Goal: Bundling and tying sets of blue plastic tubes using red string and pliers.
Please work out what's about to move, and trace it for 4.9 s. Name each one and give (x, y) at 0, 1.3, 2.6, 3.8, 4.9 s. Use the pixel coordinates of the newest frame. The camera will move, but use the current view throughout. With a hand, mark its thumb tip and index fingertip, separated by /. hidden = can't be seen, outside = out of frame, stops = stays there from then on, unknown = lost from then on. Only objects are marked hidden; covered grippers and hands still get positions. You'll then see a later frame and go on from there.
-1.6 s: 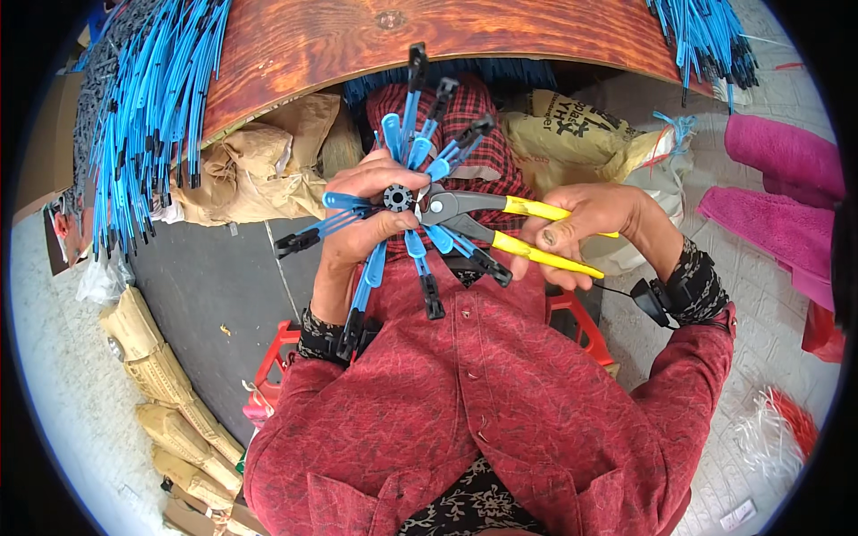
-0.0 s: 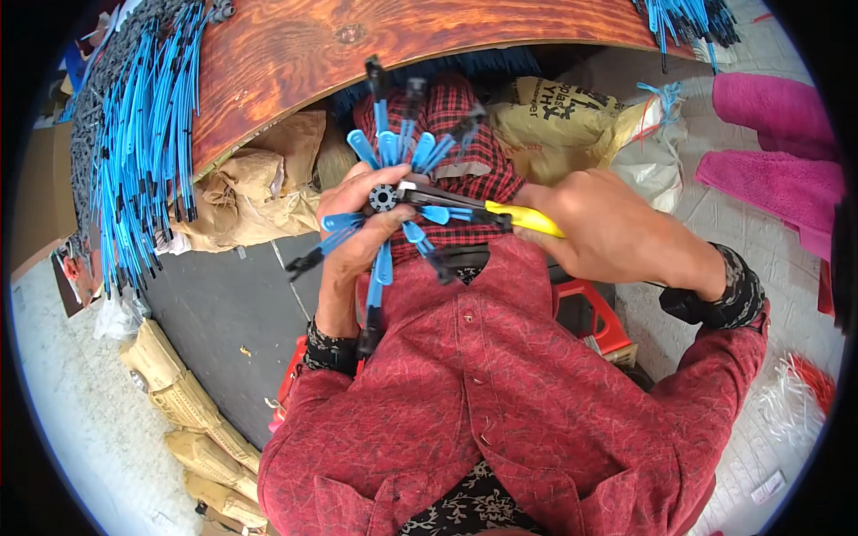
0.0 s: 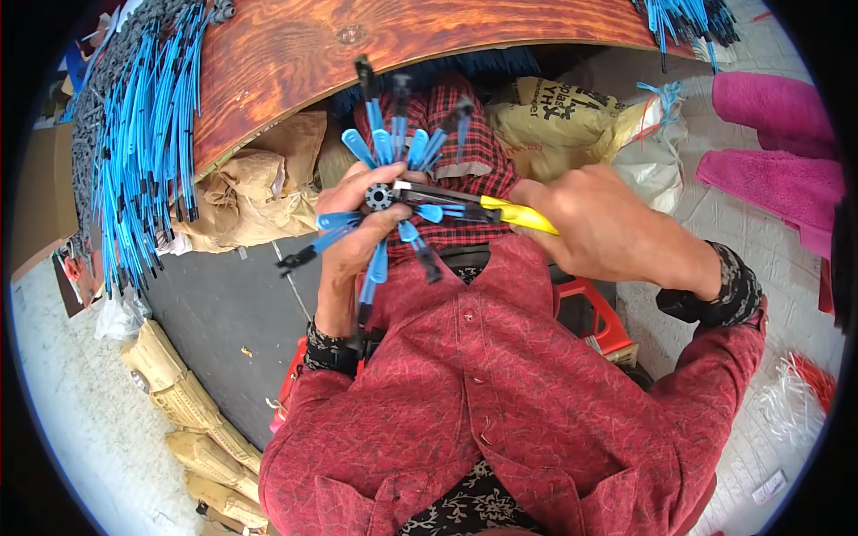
yellow-handled pliers: (485, 206) (474, 217) outside stops
single blue tube assembly with gray hub: (385, 202) (378, 227) (345, 245) (466, 165) (251, 42)
left hand: (410, 213)/(400, 165) (395, 251)/(391, 195) (332, 221)/(336, 214) (368, 268)/(386, 229) (152, 172)/(154, 147)
right hand: (527, 234)/(531, 221) (522, 227)/(498, 214) (565, 71)/(548, 47) (501, 176)/(487, 122) outside

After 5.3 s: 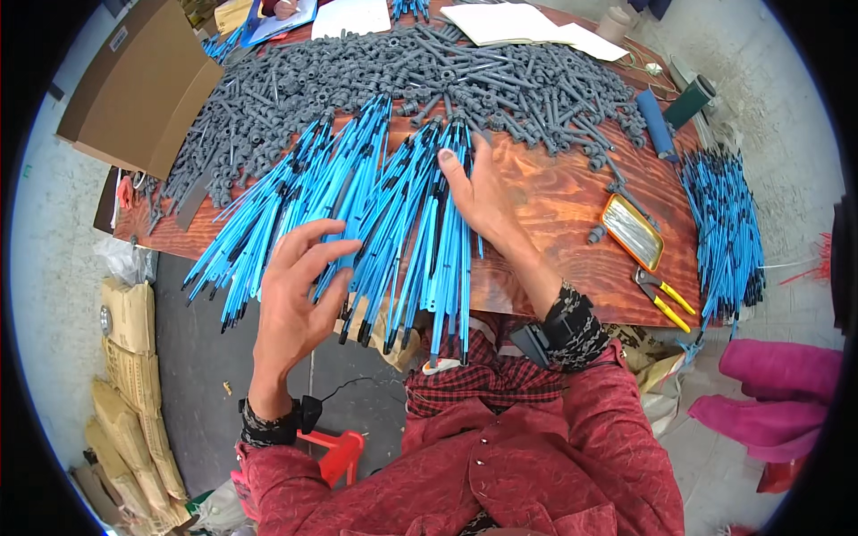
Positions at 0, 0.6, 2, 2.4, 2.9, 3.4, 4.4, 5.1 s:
single blue tube assembly with gray hub: (449, 234) (451, 239) (451, 240) (461, 254) (461, 254) hidden hidden hidden
large bundle of blue tube assemblies: (335, 208) (334, 216) (363, 229) (375, 230) (384, 230) (395, 226) (440, 236) (433, 229)
left hand: (335, 278)/(348, 250) (359, 290)/(380, 271) (321, 248)/(297, 204) (299, 238)/(283, 205) (305, 241)/(284, 187) (383, 252)/(386, 212) (355, 256)/(355, 203) (342, 145)/(368, 140)
right hand: (447, 157)/(466, 149) (435, 150)/(465, 116) (456, 158)/(443, 156) (444, 169)/(419, 163) (454, 159)/(439, 165) (498, 153)/(490, 157) (494, 166)/(513, 126) (490, 181)/(502, 137)

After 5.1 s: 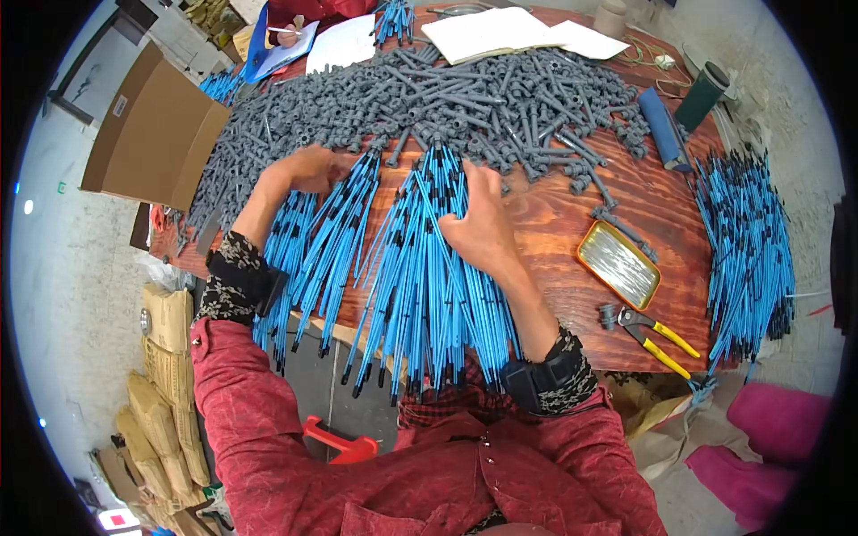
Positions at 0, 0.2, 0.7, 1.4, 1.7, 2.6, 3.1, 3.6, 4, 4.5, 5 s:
large bundle of blue tube assemblies: (409, 261) (408, 265) (410, 268) (414, 272) (412, 266) (396, 262) (388, 267) (391, 275) (365, 284) (330, 296) (369, 182)
left hand: (328, 181)/(354, 174) (339, 187)/(367, 164) (386, 110)/(380, 74) (400, 174)/(410, 151) (413, 146)/(410, 133) (290, 231)/(272, 210) (328, 224)/(330, 198) (327, 228)/(332, 200) (316, 200)/(342, 214) (248, 224)/(281, 198) (335, 279)/(305, 197)

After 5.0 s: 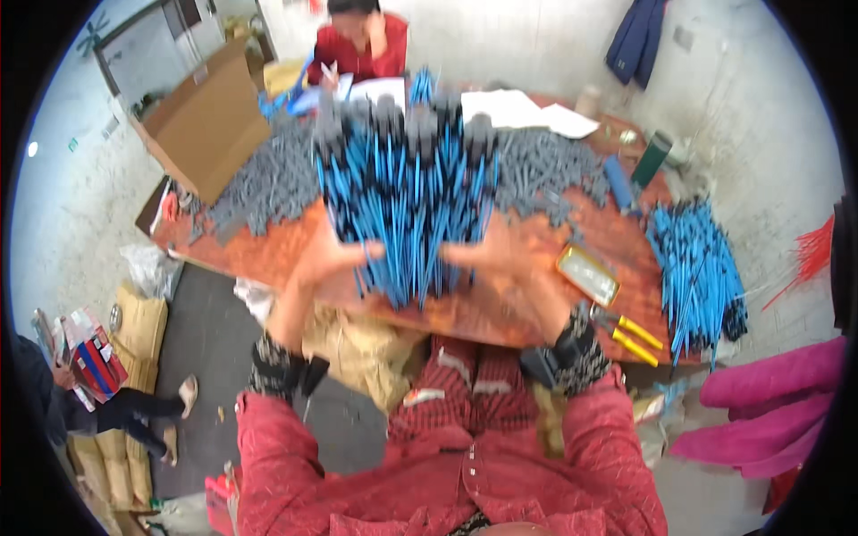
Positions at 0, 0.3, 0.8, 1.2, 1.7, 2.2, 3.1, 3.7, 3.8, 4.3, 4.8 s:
large bundle of blue tube assemblies: (406, 194) (394, 245) (393, 249) (373, 293) (383, 294) (386, 294) (376, 281) stops
left hand: (369, 258)/(350, 203) (386, 306)/(368, 234) (349, 291)/(358, 235) (358, 257)/(374, 261) (367, 260)/(365, 255) (356, 249)/(354, 238) (267, 258)/(272, 222) unknown
right hand: (428, 262)/(443, 191) (438, 293)/(448, 225) (428, 302)/(414, 249) (417, 271)/(398, 263) (408, 270)/(435, 300) (450, 265)/(457, 275) (535, 359)/(531, 351) (731, 288)/(727, 279) (744, 281)/(743, 273) (778, 277)/(782, 275) (780, 266)/(776, 266)

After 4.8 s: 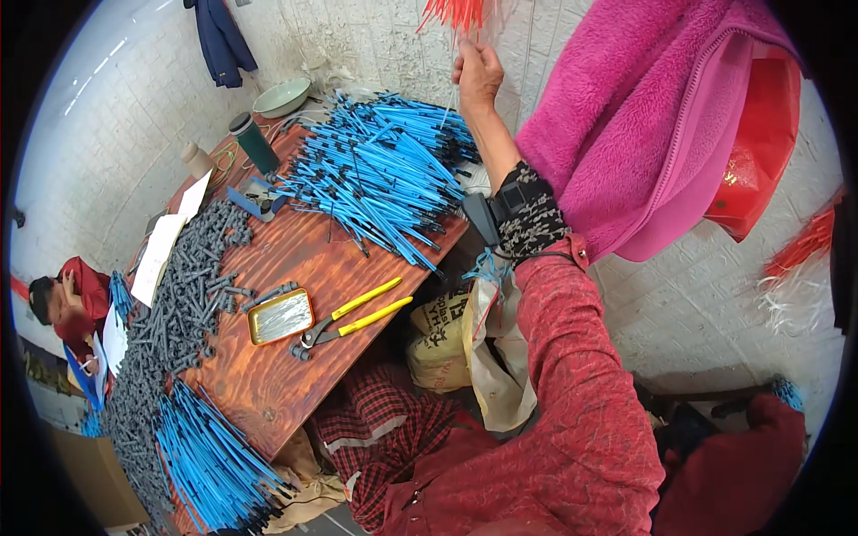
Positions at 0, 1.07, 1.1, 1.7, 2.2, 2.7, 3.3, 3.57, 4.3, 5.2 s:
large bundle of blue tube assemblies: (212, 456) (212, 456) (212, 456) (212, 456) (212, 456) (212, 456) (230, 467) (251, 483) (284, 498) (425, 518)
red string: (469, 40) (214, 441) (215, 444) (176, 485) (179, 440) (192, 416) (203, 432) (247, 469) (307, 509) (393, 535)
left hand: outside (118, 503)/(126, 505) (125, 508)/(133, 509) (141, 511)/(152, 515) (135, 484)/(142, 467) (170, 464)/(185, 475) (206, 470)/(217, 469) (232, 485)/(236, 475) (267, 506)/(271, 487) (394, 494)/(415, 487)
right hand: (462, 43)/(459, 47) (448, 274)/(449, 272) (449, 262)/(449, 258) (184, 472)/(180, 476) (187, 418)/(190, 417) (215, 402)/(229, 398) (233, 434)/(238, 436) (257, 449)/(267, 452) (301, 473)/(309, 475) (466, 482)/(458, 483)

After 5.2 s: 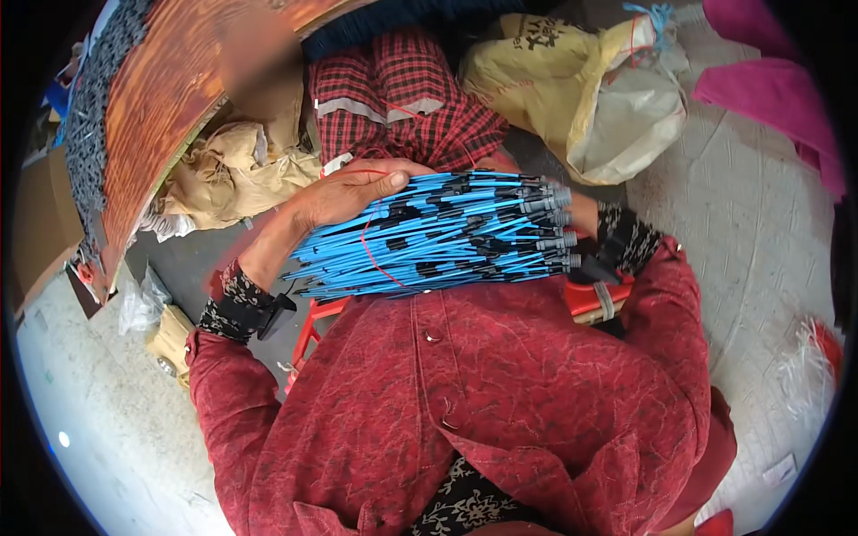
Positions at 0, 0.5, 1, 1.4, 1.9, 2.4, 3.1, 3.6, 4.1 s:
large bundle of blue tube assemblies: (429, 234) (442, 231) (415, 177) (416, 174) (410, 174) (407, 183) (420, 176) (415, 177) (413, 180)
red string: (366, 245) (392, 240) (422, 153) (417, 138) (411, 134) (419, 145) (420, 154) (418, 141) (431, 133)
left hand: (412, 174)/(437, 181) (421, 175)/(441, 174) (415, 119)/(418, 117) (399, 99)/(420, 112) (380, 77)/(406, 92) (380, 86)/(395, 103) (361, 90)/(379, 102) (356, 85)/(372, 95) (367, 89)/(384, 97)
right hand: (503, 212)/(489, 208) (412, 154)/(418, 161) (405, 97)/(408, 97) (411, 77)/(416, 85) (406, 62)/(408, 70) (394, 120)/(385, 124) (377, 107)/(407, 111) (390, 116)/(407, 115) (398, 109)/(412, 121)

